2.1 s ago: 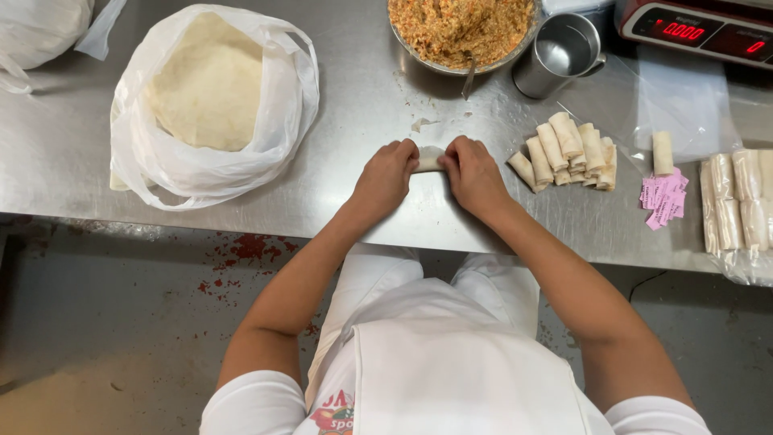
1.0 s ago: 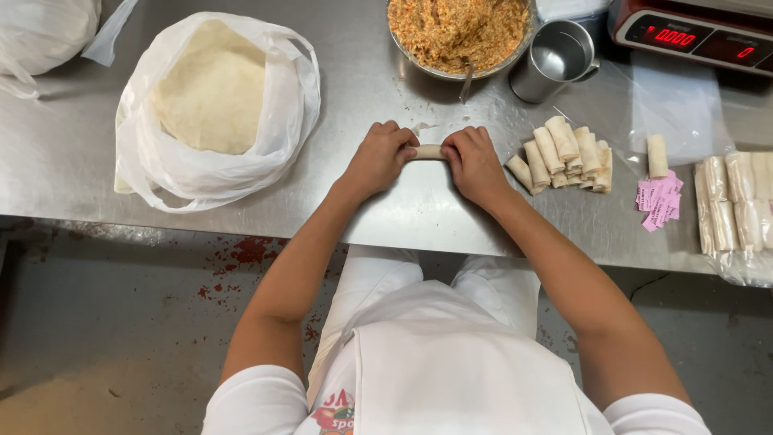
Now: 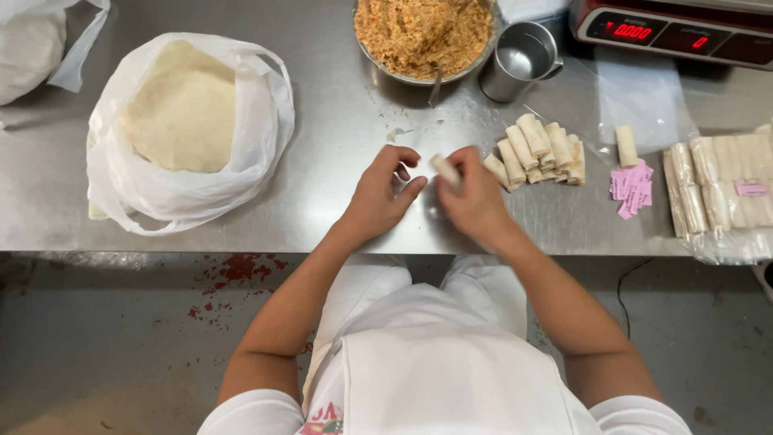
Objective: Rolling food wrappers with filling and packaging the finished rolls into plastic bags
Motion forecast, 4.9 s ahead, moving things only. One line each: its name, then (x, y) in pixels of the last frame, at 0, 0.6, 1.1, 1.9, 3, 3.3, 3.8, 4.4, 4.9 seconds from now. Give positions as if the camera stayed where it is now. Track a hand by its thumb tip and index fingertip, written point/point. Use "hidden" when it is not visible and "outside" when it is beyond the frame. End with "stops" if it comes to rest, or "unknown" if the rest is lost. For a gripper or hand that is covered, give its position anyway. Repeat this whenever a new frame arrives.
spring roll: (446, 170) (555, 138) stops
spring roll: (626, 145) (626, 145) (626, 145) (626, 145) (579, 139) (578, 151) stops
clear plastic bag: (640, 101) (640, 101) (622, 98) (550, 121) (388, 179) (389, 180) (404, 195) (422, 204) (418, 198)
left hand: (424, 181)/(416, 159) (397, 204)/(402, 208) (408, 209)/(398, 220) (469, 225)/(415, 144) (394, 218)/(388, 227) (402, 215)/(399, 216) (435, 249)/(433, 242) (422, 226)/(416, 229) (442, 246)/(441, 245)
right hand: (437, 181)/(449, 162) (591, 116)/(584, 113) (627, 103)/(628, 110) (580, 171)/(570, 174) (573, 142)/(593, 134) (536, 175)/(543, 179) (450, 225)/(444, 228) (460, 244)/(473, 254) (458, 240)/(469, 252)

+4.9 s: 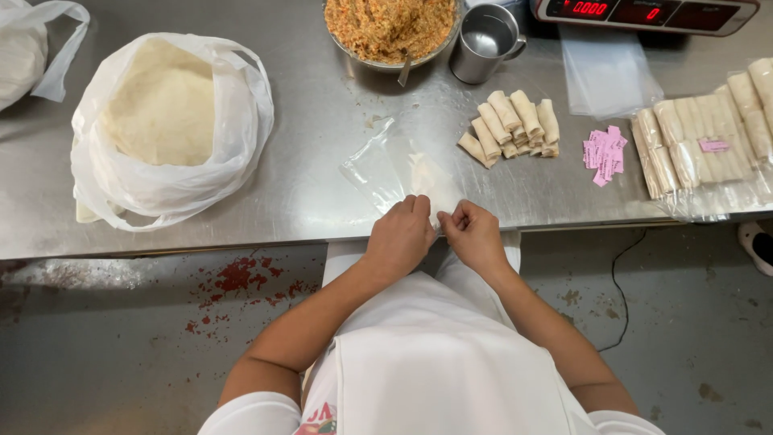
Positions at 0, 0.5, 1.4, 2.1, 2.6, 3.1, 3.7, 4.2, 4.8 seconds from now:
spring roll: (548, 121) (548, 121) (548, 121) (548, 121) (540, 120) (540, 105) (447, 161) (431, 186) hidden
clear plastic bag: (396, 176) (392, 177) (415, 183) (417, 187) (400, 168) (368, 155) stops
bunch of spring rolls: hidden hidden hidden hidden hidden hidden (459, 162) (443, 182) (420, 183)
left hand: (422, 220)/(421, 219) (438, 244)/(430, 220) (460, 239)/(457, 242) (386, 188)/(387, 178) (382, 160)/(376, 125) (440, 180)/(446, 163) (451, 153)/(459, 137) (438, 170)/(456, 146) (433, 167)/(442, 164)
right hand: (440, 217)/(452, 228) (438, 219)/(449, 230) (446, 205)/(431, 179) (455, 191)/(431, 177) (518, 144)/(546, 122) (526, 115)/(546, 99) (474, 167)/(481, 159) (455, 179)/(465, 162) (481, 150)/(492, 142)

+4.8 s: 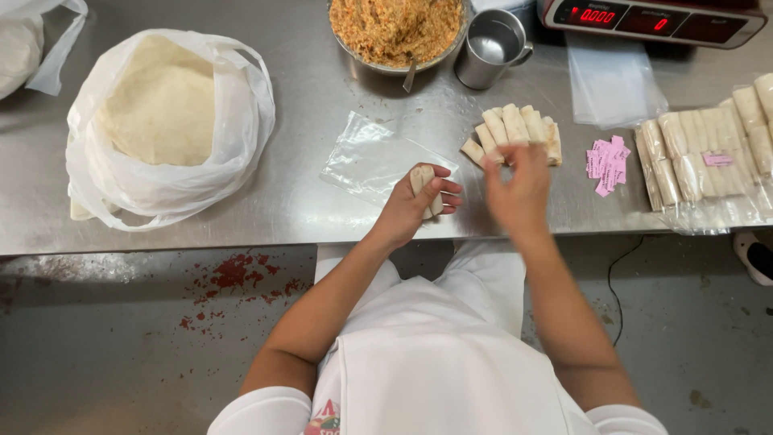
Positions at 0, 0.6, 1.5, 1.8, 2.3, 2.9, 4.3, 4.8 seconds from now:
clear plastic bag: (377, 162) (377, 162) (377, 162) (377, 162) (377, 162) (377, 162) (389, 177) (428, 167)
bunch of spring rolls: (426, 191) (455, 185) (436, 187) (432, 171) (448, 181) (447, 182) (431, 192) (442, 189)
left hand: (440, 176)/(449, 173) (466, 185)/(460, 157) (457, 182)/(456, 169) (451, 170)/(448, 157) (465, 179)/(459, 149) (459, 178)/(450, 138) (455, 206)/(450, 206) (484, 231)/(476, 225)
right hand: (489, 161)/(501, 153) (482, 186)/(483, 165) (527, 124)/(529, 129) (488, 156)/(486, 153) (482, 193)/(483, 164) (446, 211)/(471, 162) (444, 228)/(442, 191) (458, 214)/(460, 181)

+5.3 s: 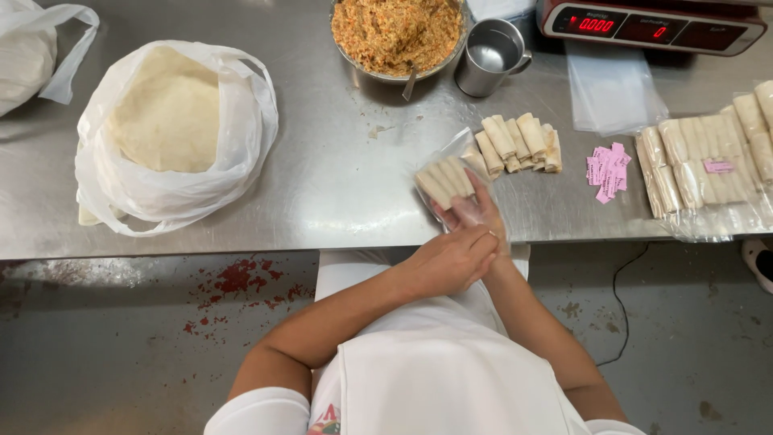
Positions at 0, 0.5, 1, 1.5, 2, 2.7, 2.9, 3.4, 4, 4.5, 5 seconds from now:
clear plastic bag: (459, 193) (441, 210) (445, 210) (452, 211) (456, 222) (456, 222) (456, 222) (456, 222) (447, 209) (448, 211) (439, 203)
bunch of spring rolls: (444, 181) (424, 200) (416, 198) (419, 195) hidden hidden hidden (417, 196) stops
pair of spring rolls: hidden hidden hidden hidden hidden (463, 171) (458, 173) (489, 101) (532, 23) (523, 278) (461, 196)
left hand: (496, 256)/(489, 250) (401, 244)/(416, 212) (423, 254)/(450, 227) (420, 253)/(446, 210) (447, 184)/(450, 168) (459, 182)/(445, 161) (457, 180)/(443, 157) (422, 177)/(406, 137) (397, 206)/(398, 191) (494, 259)/(491, 260) (508, 235)/(509, 226)
right hand: (452, 199)/(465, 166) (433, 218)/(441, 185) (434, 231)/(434, 184) (537, 150)/(559, 145) (476, 177)/(480, 173) (474, 166)/(474, 164) (467, 173)/(473, 153) (480, 121)/(504, 88) (530, 39)/(540, 7) (528, 303)/(535, 272) (476, 228)/(483, 206)

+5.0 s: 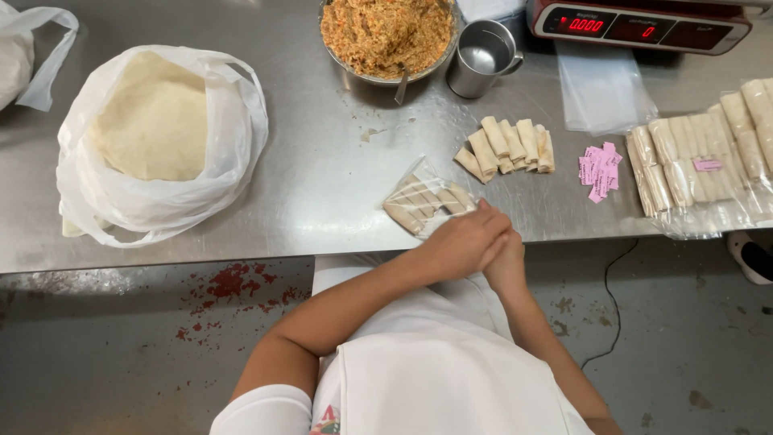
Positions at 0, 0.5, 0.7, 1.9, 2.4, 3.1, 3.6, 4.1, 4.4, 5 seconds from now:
clear plastic bag: (435, 208) (434, 208) (432, 201) (428, 195) (403, 189) stops
pair of spring rolls: (455, 199) (438, 182) (431, 170) (431, 170) (424, 163) (413, 151) stops
bunch of spring rolls: hidden hidden hidden hidden hidden (437, 163) (447, 179) (419, 179) (431, 182) (431, 184)
left hand: (504, 239)/(505, 229) (493, 219)/(501, 206) (471, 220)/(467, 197) (423, 187)/(419, 155) (420, 194)/(424, 155) (444, 164)/(452, 159) (446, 164)/(462, 152) (425, 165)/(430, 162) (443, 174)/(440, 160) (450, 178)/(442, 173)
right hand: (472, 231)/(478, 209) (479, 231)/(471, 216) (467, 216)/(453, 200) (437, 221)/(430, 202) (501, 162)/(496, 166) (473, 158)/(498, 153) (462, 185)/(465, 167) (471, 174)/(486, 161) (466, 177)/(462, 175) (477, 171)/(475, 167)

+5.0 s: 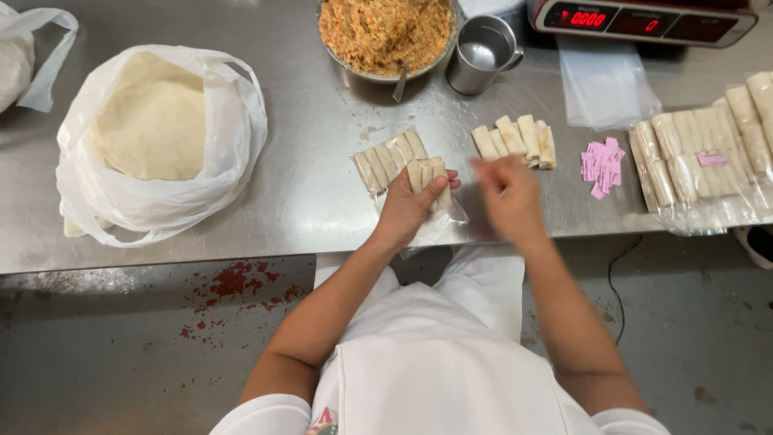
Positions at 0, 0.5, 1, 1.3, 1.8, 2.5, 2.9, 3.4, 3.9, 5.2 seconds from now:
bunch of spring rolls: (429, 181) (436, 181) (439, 178) (441, 178) (443, 181) (459, 272) (461, 247) (465, 247) (424, 212) (419, 212)
spring roll: hidden hidden hidden hidden (528, 139) (528, 139) (528, 139) (528, 139) (528, 139) (542, 131)
left hand: (448, 175)/(441, 170) (454, 175)/(445, 169) (460, 169)/(451, 161) (451, 174)/(443, 170) (465, 181)/(456, 152) (418, 247)/(413, 247) (419, 248)/(422, 240) (417, 249)/(420, 244) (428, 252)/(422, 256) (427, 208)/(440, 190)
right hand: (475, 168)/(474, 164) (500, 145)/(525, 136) (486, 157)/(483, 164) (475, 180)/(477, 177) (442, 209)/(477, 166) (477, 277)/(466, 249) (471, 258)/(480, 236) (476, 262)/(483, 238) (434, 228)/(445, 205) (547, 133)/(547, 139)

